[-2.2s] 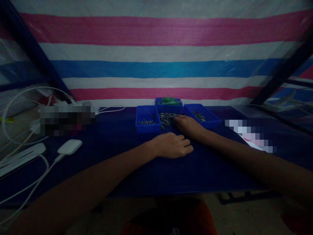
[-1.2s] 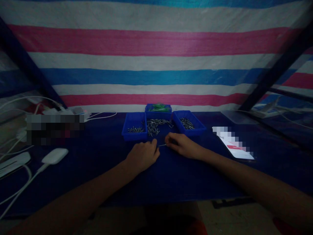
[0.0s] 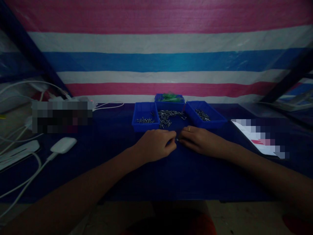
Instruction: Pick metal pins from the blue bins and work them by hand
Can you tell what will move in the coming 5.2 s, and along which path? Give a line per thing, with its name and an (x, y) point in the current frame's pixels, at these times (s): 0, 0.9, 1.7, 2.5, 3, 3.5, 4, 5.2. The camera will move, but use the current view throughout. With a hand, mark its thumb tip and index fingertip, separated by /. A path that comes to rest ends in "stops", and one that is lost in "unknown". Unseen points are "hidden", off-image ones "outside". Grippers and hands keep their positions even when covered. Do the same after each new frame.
left hand: (174, 142)/(172, 145) (177, 143)/(182, 141) (174, 142)/(174, 142) (175, 139)/(174, 139) (178, 139)/(182, 137) (176, 143)/(174, 142) (173, 142)/(169, 143) (173, 140)/(170, 141)
right hand: (183, 142)/(182, 143) (179, 145)/(181, 146) (182, 143)/(181, 144) (184, 138)/(186, 141) (183, 138)/(188, 145) (183, 145)/(182, 145) (184, 139)/(184, 141) (185, 141)/(187, 144)

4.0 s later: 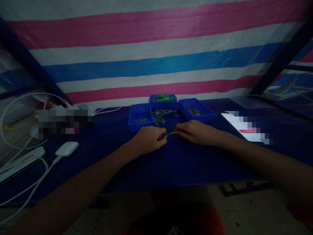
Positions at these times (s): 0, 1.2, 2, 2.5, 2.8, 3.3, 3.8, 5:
left hand: (166, 138)/(163, 140) (166, 136)/(164, 138) (166, 134)/(164, 136) (170, 137)/(172, 131) (170, 137)/(171, 135) (168, 140)/(169, 138) (169, 139)/(169, 137) (168, 135)/(166, 138)

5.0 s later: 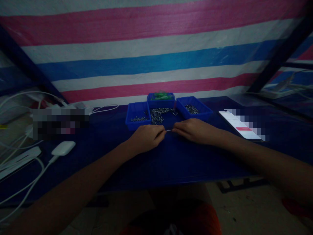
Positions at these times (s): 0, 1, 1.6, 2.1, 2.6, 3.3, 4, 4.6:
left hand: (166, 133)/(163, 136) (170, 137)/(170, 136) (167, 135)/(163, 135) (163, 134)/(162, 135) (164, 134)/(162, 135) (164, 132)/(162, 133) (163, 133)/(162, 135) (162, 136)/(162, 137)
right hand: (174, 132)/(178, 135) (173, 138)/(176, 140) (174, 134)/(176, 135) (176, 133)/(176, 134) (175, 133)/(177, 135) (175, 132)/(178, 135) (176, 131)/(179, 133) (178, 134)/(178, 135)

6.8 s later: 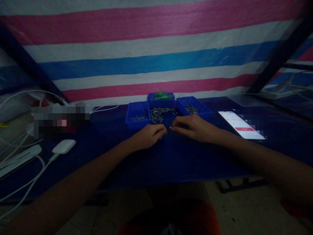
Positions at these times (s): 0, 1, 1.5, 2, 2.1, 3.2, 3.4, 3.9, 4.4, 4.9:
left hand: (165, 131)/(166, 136) (163, 131)/(163, 132) (164, 129)/(165, 130) (161, 130)/(164, 128) (161, 131)/(164, 128) (161, 135)/(160, 133) (161, 134)/(160, 132) (161, 134)/(160, 131) (164, 137)/(163, 135) (164, 135)/(162, 137)
right hand: (174, 130)/(174, 131) (174, 132)/(174, 132) (175, 132)/(173, 133) (175, 128)/(176, 127) (176, 125)/(177, 124) (164, 132)/(159, 124) (165, 131)/(161, 125) (172, 129)/(167, 127) (173, 133)/(166, 132) (173, 135)/(168, 133)

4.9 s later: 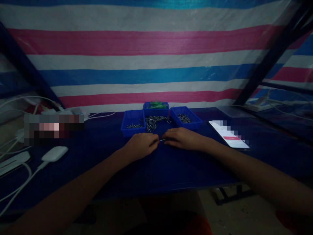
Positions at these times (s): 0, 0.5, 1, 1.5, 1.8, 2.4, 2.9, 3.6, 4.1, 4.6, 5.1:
left hand: (158, 143)/(156, 145) (159, 142)/(158, 142) (161, 143)/(162, 142) (159, 142)/(159, 140) (160, 143)/(160, 142) (158, 142)/(159, 140) (159, 140)/(159, 140) (157, 143)/(159, 142) (160, 141)/(160, 139) (162, 142)/(163, 139) (159, 144)/(159, 144)
right hand: (166, 143)/(162, 141) (166, 142)/(165, 143) (165, 144)/(165, 146) (165, 142)/(165, 142) (165, 143)/(166, 144) (167, 141)/(167, 142) (166, 141)/(167, 143) (168, 143)/(167, 143) (166, 141)/(168, 143) (165, 143)/(167, 145) (165, 143)/(165, 144)

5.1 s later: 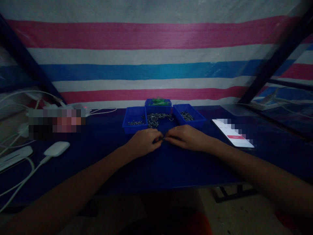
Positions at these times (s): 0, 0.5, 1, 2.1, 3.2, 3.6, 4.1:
left hand: (161, 142)/(161, 141) (139, 118)/(136, 119) (157, 137)/(154, 137) (156, 141)/(155, 140) (158, 140)/(155, 142) (158, 137)/(156, 140) (162, 138)/(162, 136)
right hand: (167, 141)/(167, 141) (167, 137)/(162, 133) (161, 135)/(156, 130) (167, 136)/(163, 135) (170, 141)/(159, 138) (168, 137)/(166, 138) (166, 138)/(169, 141)

